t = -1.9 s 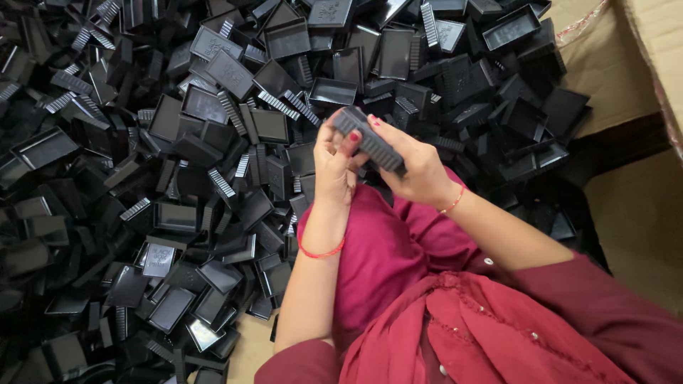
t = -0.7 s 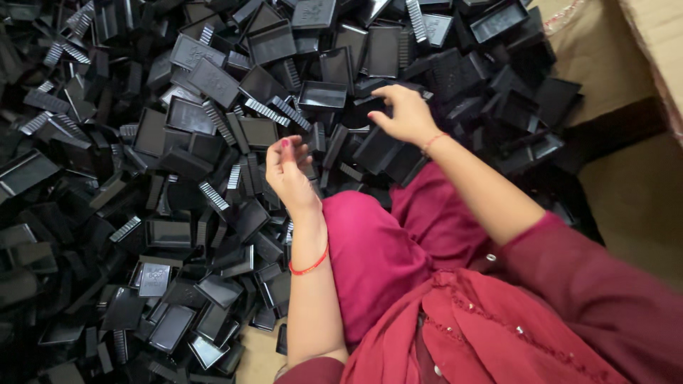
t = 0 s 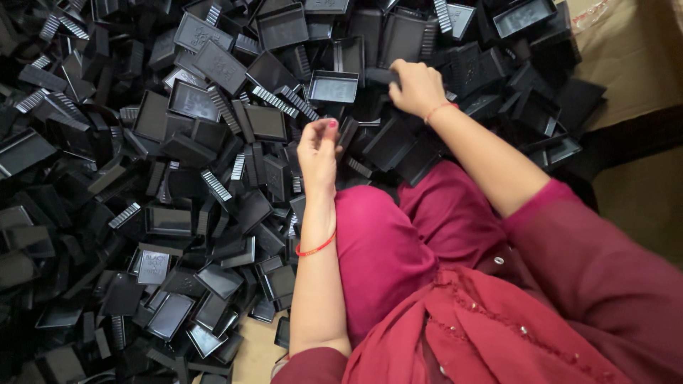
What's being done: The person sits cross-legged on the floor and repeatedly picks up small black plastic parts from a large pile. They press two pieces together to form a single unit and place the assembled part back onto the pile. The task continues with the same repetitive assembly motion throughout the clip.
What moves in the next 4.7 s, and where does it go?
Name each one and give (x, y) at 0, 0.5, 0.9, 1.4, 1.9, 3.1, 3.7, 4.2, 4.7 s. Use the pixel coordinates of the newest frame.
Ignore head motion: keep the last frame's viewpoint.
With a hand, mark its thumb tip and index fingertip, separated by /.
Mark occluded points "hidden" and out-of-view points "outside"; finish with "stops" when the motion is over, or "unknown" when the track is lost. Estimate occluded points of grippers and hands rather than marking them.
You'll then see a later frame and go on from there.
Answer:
black ribbed plastic tray: (382, 78) (318, 132) (322, 130) (346, 141) (355, 154) (350, 147) hidden hidden hidden
black plastic case half: hidden hidden (377, 68) (355, 118) (366, 130) (351, 132) hidden hidden hidden
left hand: (332, 124)/(334, 123) (300, 125)/(319, 111) (298, 122)/(301, 110) (342, 129)/(326, 98) (356, 149)/(333, 104) (334, 139)/(319, 112) (287, 137)/(312, 106) (293, 128)/(312, 120) (315, 124)/(325, 123)
right hand: (387, 82)/(392, 66) (353, 113)/(351, 115) (373, 78)/(369, 68) (353, 138)/(344, 96) (376, 142)/(364, 107) (363, 169)/(351, 127) unknown

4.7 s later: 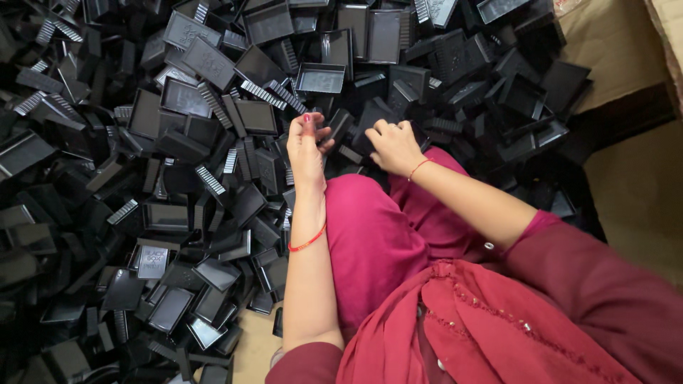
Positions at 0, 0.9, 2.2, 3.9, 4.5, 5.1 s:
black plastic case half: (372, 124) (324, 128) (331, 132) hidden hidden hidden
black plastic tray: hidden hidden hidden (382, 117) (381, 119) (308, 139)
left hand: (307, 118)/(317, 117) (317, 122)/(320, 115) (329, 132)/(307, 100) (286, 120)/(321, 105) (309, 120)/(325, 118) (290, 121)/(320, 116)
right hand: (372, 152)/(369, 134) (354, 158)/(340, 139) (397, 106)/(386, 98) outside (379, 114)/(383, 100) (320, 104)/(321, 89)

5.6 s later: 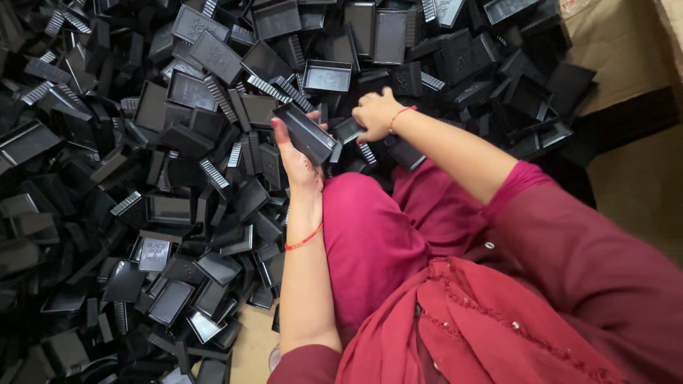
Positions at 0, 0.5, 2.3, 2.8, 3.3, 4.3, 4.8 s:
black plastic tray: (305, 133) (333, 121) hidden hidden hidden hidden hidden
black plastic case half: (348, 130) (343, 110) hidden hidden hidden hidden hidden
glossy black plastic tray: (328, 77) (328, 77) (328, 77) (330, 78) (312, 135) (330, 132) (325, 134)
black plastic case half: (340, 46) (340, 46) (340, 46) (340, 46) (340, 46) (335, 118) (329, 123)
left hand: (270, 123)/(308, 113) (331, 118)/(314, 96) (271, 127)/(313, 111) (291, 124)/(306, 124) (306, 119)/(299, 115) (332, 132)/(316, 104) (308, 127)/(313, 106)
right hand: (360, 147)/(362, 126) (358, 126)/(343, 98) unknown

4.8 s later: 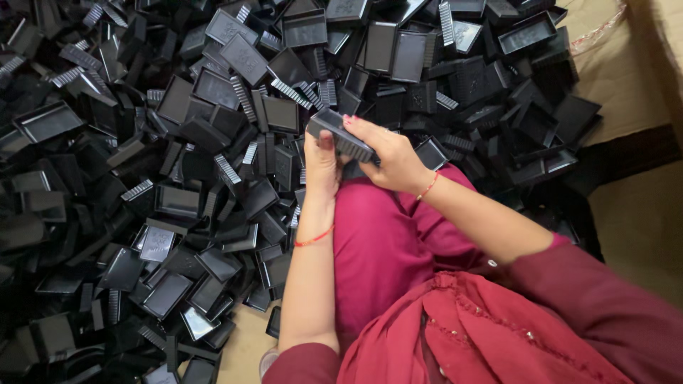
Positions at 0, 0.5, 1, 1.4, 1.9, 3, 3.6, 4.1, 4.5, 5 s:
glossy black plastic tray: (339, 141) (418, 42) hidden hidden hidden hidden hidden hidden hidden hidden
black plastic case half: (345, 130) (422, 31) hidden hidden hidden hidden hidden hidden hidden hidden
black plastic tray: (409, 57) (409, 57) (409, 57) (409, 57) (365, 121) (350, 143) (350, 136) (354, 134) (350, 136) (363, 150)
black ribbed plastic lid: hidden hidden hidden hidden hidden (361, 126) (360, 124) (367, 111) (355, 129) (365, 135)
left hand: (322, 134)/(328, 115) (287, 130)/(315, 112) (307, 127)/(329, 127) (333, 137)/(344, 139) (317, 128)/(334, 121) (344, 137)/(340, 116) (353, 136)/(337, 109) (355, 142)/(335, 103) (350, 137)/(336, 112) (345, 126)/(339, 130)
right hand: (361, 159)/(347, 124) (435, 83)/(468, 84) (446, 51)/(448, 41) (399, 64)/(405, 15) (376, 97)/(372, 92) (374, 144)/(367, 116) (372, 127)/(359, 105) (380, 122)/(364, 97) (366, 145)/(353, 112) (376, 151)/(382, 141)

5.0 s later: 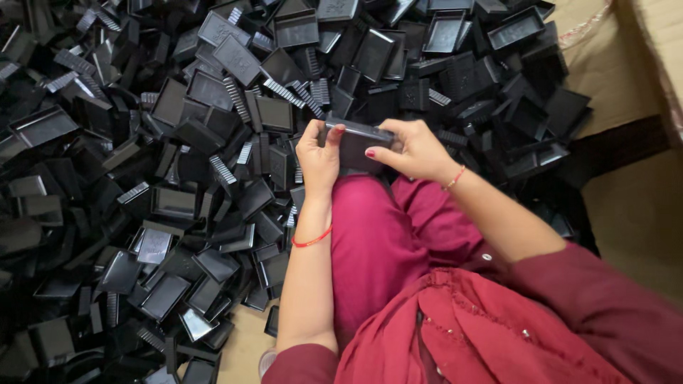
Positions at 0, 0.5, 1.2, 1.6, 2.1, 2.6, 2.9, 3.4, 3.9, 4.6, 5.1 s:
black plastic tray: (374, 54) (374, 54) (378, 51) (329, 136) (326, 144) (330, 137) (338, 133) (345, 131) (350, 144) hidden hidden
black ribbed plastic lid: (396, 54) (396, 54) (396, 54) (396, 54) (384, 46) (344, 115) (357, 107) (353, 125) (351, 132) hidden hidden
left hand: (339, 125)/(334, 129) (305, 129)/(329, 119) (334, 135)/(335, 127) (346, 141)/(325, 119) (322, 146)/(323, 127) (338, 147)/(320, 113) (342, 146)/(323, 110) (347, 138)/(330, 112) (322, 130)/(330, 124) (275, 135)/(318, 122) (306, 127)/(322, 132)

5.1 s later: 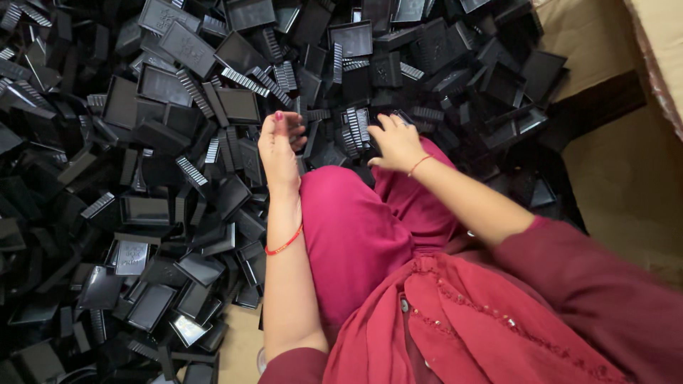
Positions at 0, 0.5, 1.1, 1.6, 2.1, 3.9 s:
black ribbed plastic tray: (396, 126) (318, 126) (276, 137) (287, 145) (304, 128) hidden
black plastic case half: hidden hidden hidden (308, 22) (337, 37) hidden
left hand: (276, 115)/(295, 118) (277, 113)/(293, 107) (264, 134)/(264, 131) (284, 144)/(275, 133) (303, 127)/(276, 110) (265, 119)/(300, 113)
right hand: (374, 155)/(370, 122) (335, 135)/(324, 110) (294, 94)/(287, 64) (295, 48)/outside (342, 46)/(341, 25) outside

